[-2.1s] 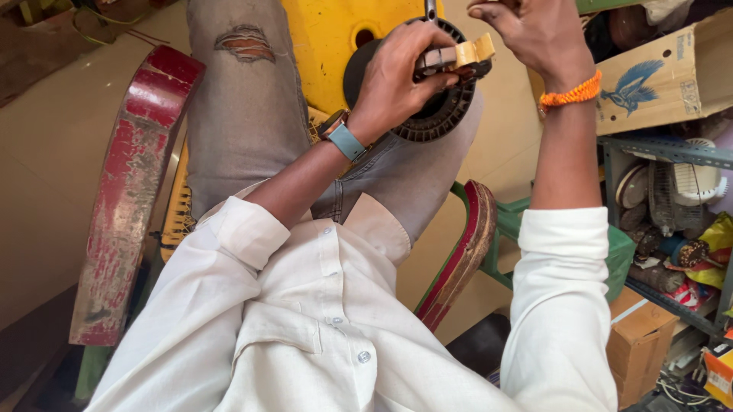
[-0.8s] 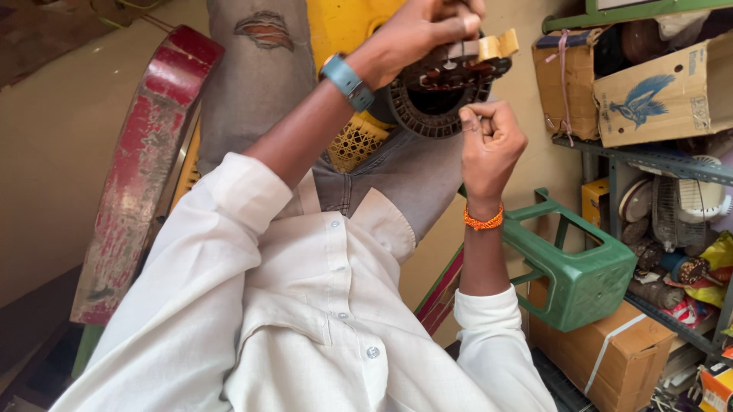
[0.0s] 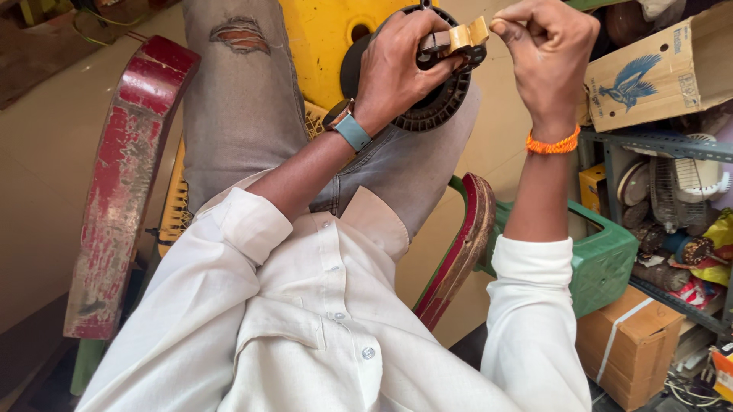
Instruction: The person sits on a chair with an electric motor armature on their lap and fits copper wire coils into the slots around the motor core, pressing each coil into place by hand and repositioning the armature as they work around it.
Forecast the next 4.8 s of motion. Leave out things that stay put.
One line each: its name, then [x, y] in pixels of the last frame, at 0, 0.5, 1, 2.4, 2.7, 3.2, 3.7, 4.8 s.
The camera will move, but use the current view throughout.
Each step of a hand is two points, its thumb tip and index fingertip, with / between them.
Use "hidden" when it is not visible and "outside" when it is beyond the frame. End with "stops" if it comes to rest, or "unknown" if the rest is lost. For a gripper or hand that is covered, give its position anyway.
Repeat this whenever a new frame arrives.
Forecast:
motor armature with yellow slot guides: [444, 47] [450, 52] [441, 62] [449, 47] [450, 49] [443, 60] [440, 62] [431, 59]
thin copper wire: [491, 24] [488, 17] [462, 13] [522, 16] [498, 2] [461, 7] [478, 33] [492, 100]
left hand: [459, 57]/[443, 31] [465, 64]/[447, 36] [445, 34]/outside [455, 63]/[439, 35] [459, 66]/[445, 38] [439, 18]/outside [448, 31]/[455, 39] [438, 22]/[428, 19]
right hand: [498, 20]/[502, 23] [504, 14]/[497, 15] [479, 10]/[481, 3] [525, 8]/[530, 16] outside/[516, 9] [471, 5]/[463, 1] [491, 25]/[493, 26] [493, 97]/[498, 104]

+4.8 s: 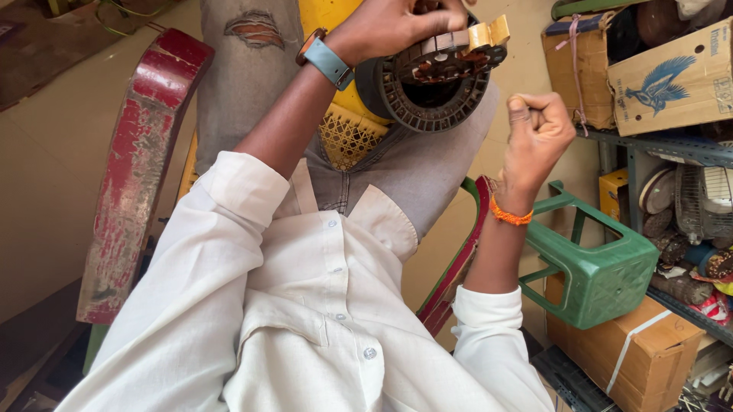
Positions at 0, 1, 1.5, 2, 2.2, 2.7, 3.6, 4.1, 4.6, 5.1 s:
motor armature with yellow slot guides: [449, 56] [467, 41] [474, 47] [465, 64] [467, 65] [462, 51] [467, 53] [464, 57] [452, 63] [456, 59]
thin copper wire: [511, 101] outside [538, 26] [514, 54] [505, 65] [470, 121] [517, 7] outside outside [469, 99]
left hand: [458, 18]/[447, 15] [476, 56]/[465, 25] [487, 59]/[474, 21] [475, 26]/[476, 38] [470, 34]/[473, 39] [476, 65]/[479, 3] [475, 68]/[460, 38] [470, 76]/[462, 42] [452, 35]/[458, 9] [463, 37]/[467, 11]
right hand: [512, 97]/[517, 105] outside/[591, 21] unknown

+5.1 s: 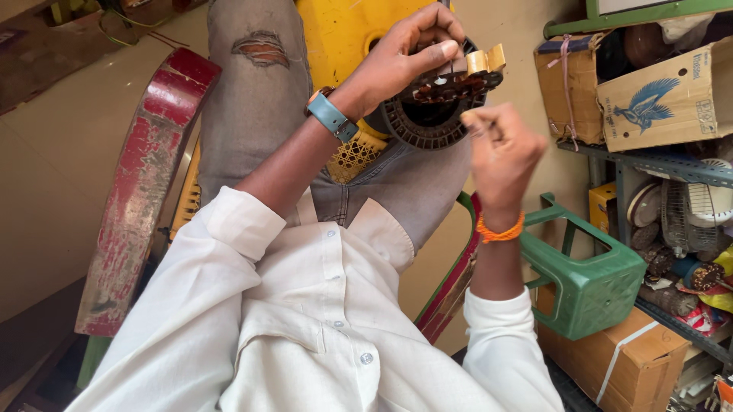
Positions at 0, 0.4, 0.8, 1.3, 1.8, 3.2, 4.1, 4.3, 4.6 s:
motor armature with yellow slot guides: [451, 78] [457, 68] [460, 63] [459, 71] [456, 83] [459, 64] [454, 82] [454, 85] [458, 78]
thin copper wire: [464, 116] [501, 123] [521, 18] [487, 8] [495, 48] [499, 107] [471, 19] [492, 43] [478, 95]
left hand: [458, 57]/[462, 33] [466, 85]/[461, 50] [465, 81]/[457, 50] [461, 78]/[462, 21] [460, 54]/[464, 44] [461, 81]/[458, 45] [448, 45]/outside [466, 72]/[479, 30] [464, 61]/[477, 40]
right hand: [468, 116]/[472, 119] [505, 120]/[503, 123] [530, 15]/[533, 16] [494, 5]/[500, 13] [511, 41]/[510, 45] [502, 106]/[503, 107] [483, 9]/[478, 10] [513, 44]/[515, 46] [487, 86]/[485, 87]

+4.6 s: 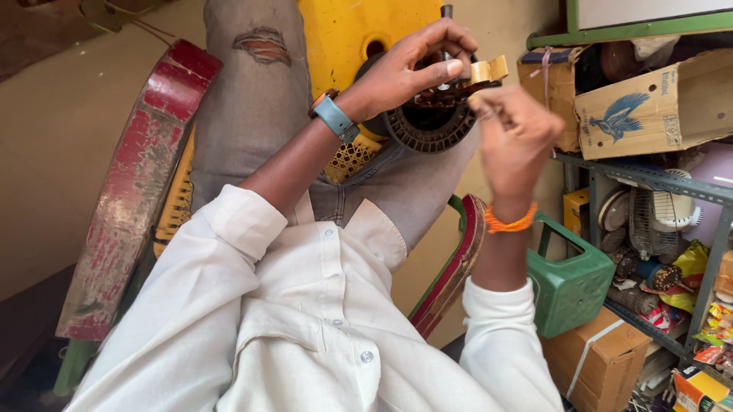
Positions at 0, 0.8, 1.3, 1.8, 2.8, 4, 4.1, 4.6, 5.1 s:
motor armature with yellow slot guides: [451, 84] [461, 70] [453, 85] [452, 86] [459, 80] [451, 86] [452, 86] [447, 82] [459, 69]
thin copper wire: [471, 101] [526, 57] [469, 33] [476, 73] [488, 143] [466, 9] [486, 39] [439, 134] [516, 114]
left hand: [459, 68]/[470, 48] [463, 85]/[458, 57] [453, 50]/outside [459, 35]/outside [472, 108]/[471, 55] [454, 51]/[454, 15] [457, 62]/[460, 29] [464, 56]/[468, 42] [470, 86]/[465, 52]
right hand: [479, 93]/[478, 94] [536, 52]/[532, 55] [480, 26]/[480, 23] unknown

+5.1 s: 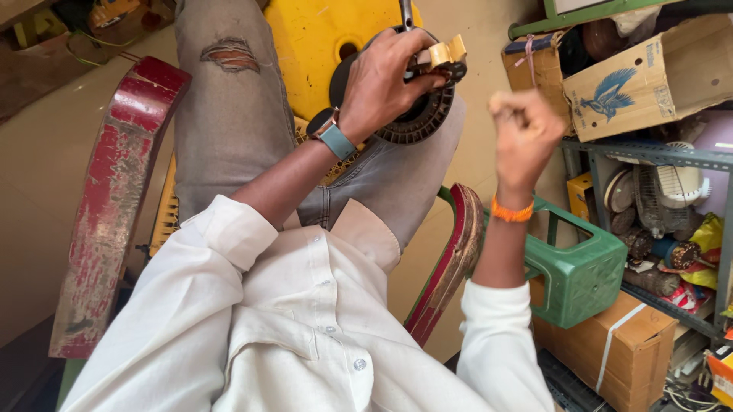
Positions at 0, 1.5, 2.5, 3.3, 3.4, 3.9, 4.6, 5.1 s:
motor armature with yellow slot guides: [428, 63] [423, 79] [427, 64] [427, 79] [422, 79] [423, 73] [429, 61] [424, 80]
thin copper wire: [493, 101] [460, 82] [490, 42] [453, 41] [459, 65] [416, 120] [485, 30] [430, 23]
left hand: [442, 78]/[431, 45] [430, 53]/[425, 44] [434, 80]/[424, 51] [430, 54]/[436, 20] [428, 55]/[434, 25] [431, 63]/[432, 34] [436, 78]/[420, 48] [410, 35]/outside
right hand: [494, 99]/[495, 104] [462, 77]/[472, 81] [496, 34]/[503, 40] [466, 39]/[470, 40] [468, 57]/[469, 61] [425, 122]/[423, 120] [489, 25]/[494, 25] [438, 18]/[435, 16]

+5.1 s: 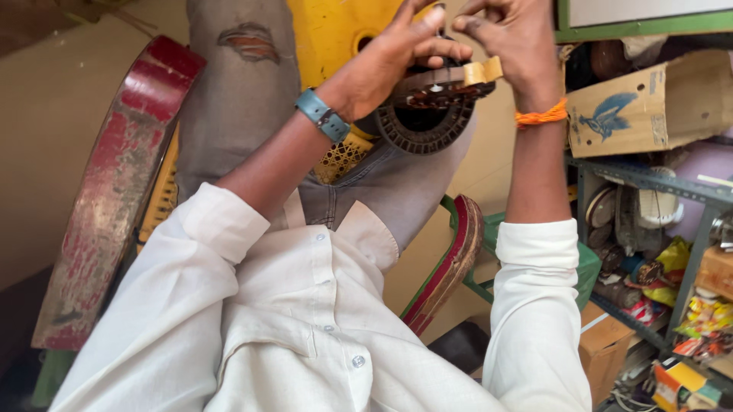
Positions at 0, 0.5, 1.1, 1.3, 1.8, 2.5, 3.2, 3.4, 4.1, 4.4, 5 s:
motor armature with yellow slot guides: [443, 84] [447, 82] [452, 65] [452, 65] [447, 82] [447, 78] [450, 68] [452, 71] [446, 86] [444, 85] [452, 78]
thin copper wire: [455, 24] [468, 105] [514, 103] [520, 52] [457, 29] [446, 116] [511, 51] [495, 34] [460, 29] [487, 65] [461, 138]
left hand: [437, 37]/outside [458, 58]/[461, 38] [459, 84]/[450, 53] [457, 82]/[448, 51] [450, 28]/[451, 4] [455, 54]/[461, 35] [460, 84]/[454, 53] [464, 83]/[459, 52] [452, 55]/[448, 30] [450, 57]/[449, 31] [461, 98]/[461, 54]
right hand: [463, 20]/[461, 17] [473, 102]/[477, 103] [516, 100]/[517, 105] [522, 42]/[525, 50] [461, 27]/[463, 29] [452, 119]/[450, 118] [509, 47]/[521, 54] [497, 30]/[504, 32] [460, 24]/[461, 26] [496, 62]/[499, 70] [461, 134]/[463, 136]

